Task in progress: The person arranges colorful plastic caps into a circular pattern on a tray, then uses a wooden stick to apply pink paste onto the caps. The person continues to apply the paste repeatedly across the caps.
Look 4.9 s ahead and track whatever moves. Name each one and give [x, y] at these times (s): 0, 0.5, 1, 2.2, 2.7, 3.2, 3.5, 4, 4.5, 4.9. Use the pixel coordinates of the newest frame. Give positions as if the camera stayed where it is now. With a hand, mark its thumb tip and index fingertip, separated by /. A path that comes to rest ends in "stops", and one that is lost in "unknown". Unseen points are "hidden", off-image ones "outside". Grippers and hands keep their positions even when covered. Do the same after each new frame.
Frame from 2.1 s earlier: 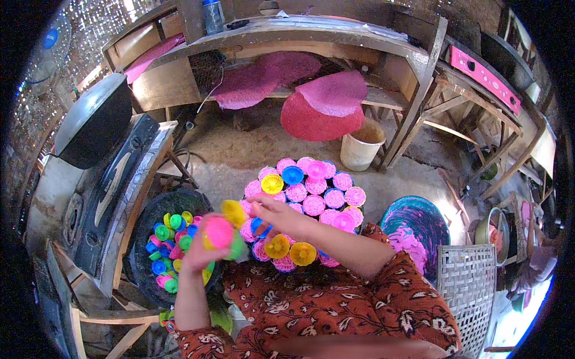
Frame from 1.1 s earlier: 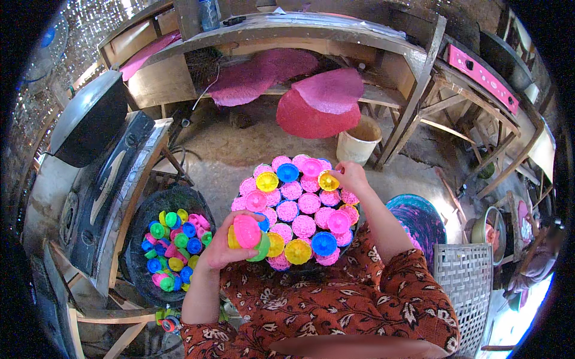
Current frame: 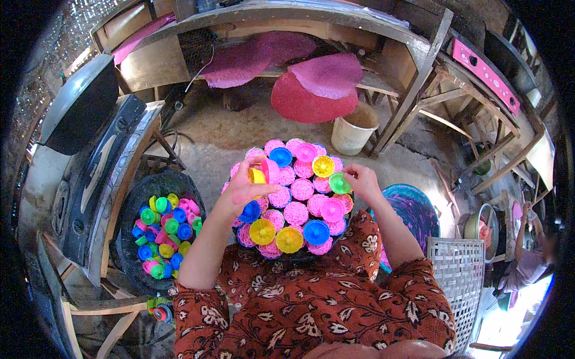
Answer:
pink plastic cap: [269, 171] [276, 177] [306, 202] hidden hidden [309, 205] stops
yellow plastic cap: [257, 180] [267, 182] [272, 191] [280, 205] [285, 213] stops
yellow plastic cap: hidden hidden hidden hidden hidden hidden hidden hidden [192, 250] [170, 228]
left hand: [277, 188]/[266, 161] [287, 198]/[275, 166] [297, 206]/[276, 173] [236, 171]/[242, 162] [213, 182]/[224, 169] [177, 191]/[177, 185] [198, 252]/[191, 245] [200, 268]/[193, 243] [195, 257]/[187, 232] [172, 239]/[165, 218]
right hand: [345, 175]/[345, 170] [336, 172]/[337, 165] [309, 193]/[309, 187] [284, 199]/[284, 189] [288, 207]/[289, 198] [301, 192]/[301, 183] [325, 191]/[323, 183] [330, 194]/[328, 187] [327, 198]/[325, 190] [276, 212]/[271, 202]

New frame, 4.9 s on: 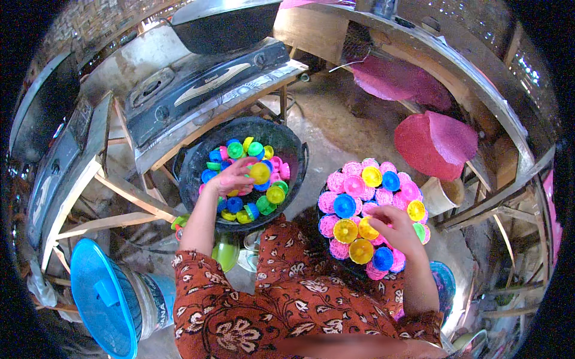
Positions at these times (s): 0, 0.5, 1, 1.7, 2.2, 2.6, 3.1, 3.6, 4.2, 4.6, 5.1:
yellow plastic cap: [259, 173] [360, 188] [364, 204] stops
yellow plastic cap: hidden hidden [273, 195] [280, 191] [325, 151] [388, 192] [383, 199] [385, 200] stops
green plastic cap: hidden hidden hidden hidden hidden hidden hidden [280, 191] [280, 191] [282, 192] [280, 177]
left hand: [254, 183]/[257, 163] [325, 179]/[331, 153] [265, 200]/[265, 190] [274, 186]/[278, 181] [314, 144]/[316, 135] [371, 195]/[372, 184] [358, 217]/[356, 211] [359, 209]/[357, 202] [272, 204]/[273, 190] [276, 204]/[285, 179] [278, 189]/[280, 169]
right hand: [370, 222]/[370, 211] [369, 186]/[368, 179] [374, 202]/[374, 197] [381, 194]/[384, 189] [380, 167]/[377, 165] [396, 189]/[399, 185] [390, 198]/[394, 196] [392, 198]/[395, 194] [391, 214]/[397, 198] [385, 217]/[393, 193] [380, 215]/[390, 191]

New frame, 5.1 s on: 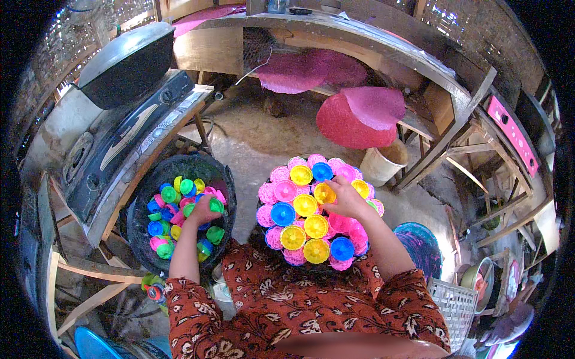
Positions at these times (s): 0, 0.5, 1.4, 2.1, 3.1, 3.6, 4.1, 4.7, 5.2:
green plastic cap: [216, 206] [296, 170] [344, 201] stops
wooden dough press with metal barrel: hidden hidden hidden hidden [371, 319] hidden hidden [373, 228] [357, 208]
wooden press plunger: hidden hidden hidden hidden [370, 339] hidden hidden [397, 215] [369, 197]
left hand: [221, 217]/[216, 197] [298, 185]/[287, 154] [187, 233]/[165, 216] [259, 226]/[248, 197] [230, 205]/[222, 184] [270, 210]/[270, 185] [295, 186]/[287, 157] [333, 118]/[391, 126] [290, 136]/[327, 127]
right hand: [324, 207]/[326, 181] [316, 177]/[314, 157] [349, 193]/[352, 191] [335, 228]/[338, 216] [376, 327]/[376, 333] [369, 306]/[355, 307] [424, 287]/[411, 287] [413, 246]/[387, 245] [394, 203]/[378, 225]

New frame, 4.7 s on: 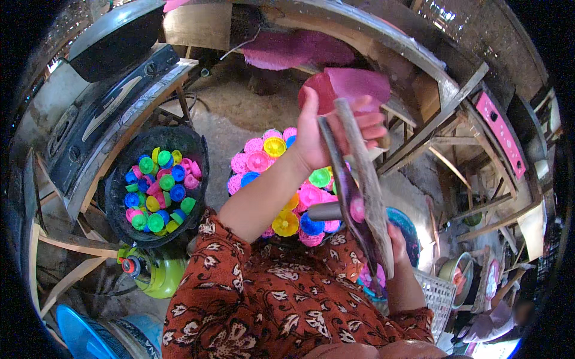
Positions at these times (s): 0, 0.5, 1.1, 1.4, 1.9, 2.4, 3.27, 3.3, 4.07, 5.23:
wooden dough press with metal barrel: [346, 205] [330, 183] [317, 180] [325, 182] [324, 184] [340, 180] [383, 231] [384, 232] [264, 135] [183, 38]
wooden press plunger: [371, 193] [344, 173] [328, 170] [335, 175] [332, 174] [353, 173] [437, 252] [447, 243] [324, 166] [202, 133]
left hand: [308, 88]/[368, 100] [266, 108]/[304, 100] [258, 108]/[292, 101] [266, 115]/[300, 109] [263, 111]/[295, 108] [289, 117]/[315, 136] [364, 232]/[372, 222] [362, 232]/[372, 219] [264, 120]/[288, 121] [157, 108]/[192, 90]
right hand: [389, 228]/[361, 226] [369, 181]/[352, 204] [353, 180]/[348, 203] [360, 186]/[357, 205] [355, 187]/[357, 203] [380, 187]/[368, 209] [408, 245]/[434, 224] [416, 245]/[443, 221] [368, 276]/[371, 277] [355, 272]/[356, 271]

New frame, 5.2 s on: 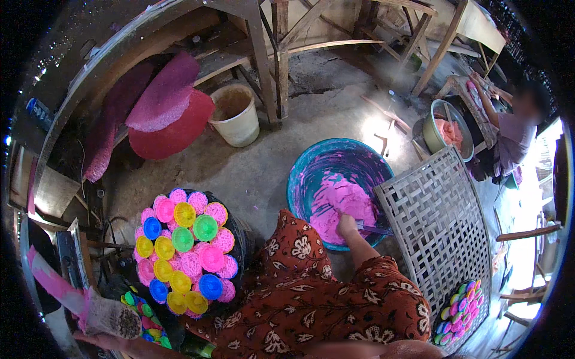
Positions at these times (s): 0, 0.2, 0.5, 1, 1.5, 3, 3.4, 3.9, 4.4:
wooden dough press with metal barrel: [45, 301] [48, 300] [134, 257] [273, 214] [220, 188] [185, 179] [211, 179] [204, 181] [92, 257]
wooden press plunger: [97, 314] [106, 289] [220, 251] [241, 228] [256, 211] [233, 195] [254, 192] [253, 202] [180, 296]
wooden spatula: [359, 225] [334, 219] [351, 190] [348, 169] [284, 180] [259, 169] [255, 182] [259, 184] hidden
left hand: [77, 334]/[71, 307] [75, 316]/[72, 288] [163, 241]/[159, 226] [275, 216]/[268, 192] [224, 196]/[212, 179] [174, 176]/[184, 162] [200, 173]/[202, 162] [201, 176]/[201, 161] [120, 275]/[114, 251]
right hand: [338, 223]/[339, 221] [337, 224]/[337, 225] [366, 212]/[358, 211] [383, 190]/[365, 162] [348, 208]/[336, 191] [305, 193]/[308, 179] [291, 211]/[290, 202] [294, 209]/[295, 196] [277, 235]/[242, 239]

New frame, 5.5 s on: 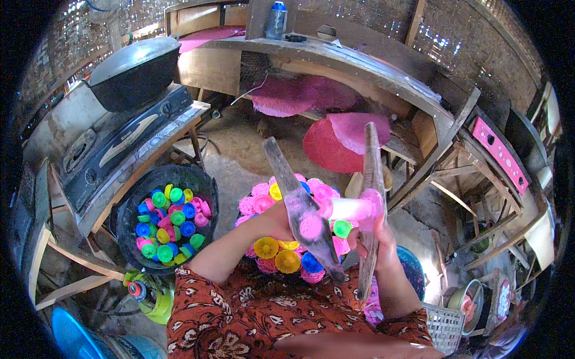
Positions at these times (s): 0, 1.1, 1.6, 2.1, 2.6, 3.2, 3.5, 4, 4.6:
wooden dough press with metal barrel: [308, 224] [340, 225] [327, 219] [337, 217] [332, 227] [339, 215] [349, 210] [310, 228] [305, 224]
wooden press plunger: [371, 208] [362, 209] [362, 206] [351, 199] [346, 212] [355, 201] [367, 194] [324, 214] [316, 213]
left hand: [311, 244]/[322, 219] [330, 236]/[331, 225] [311, 177]/[336, 148] [279, 139]/[313, 134] [273, 152]/[304, 149] [283, 127]/[318, 121] [280, 107]/[322, 97] [246, 151]/[273, 144] [247, 153]/[269, 149]
right hand: [380, 218]/[361, 199] [342, 262]/[370, 218] [382, 254]/[350, 251] [383, 224]/[362, 236] [375, 238]/[366, 253] [388, 236]/[374, 246] [407, 234]/[380, 240] [357, 233]/[345, 244] [345, 234]/[343, 242]

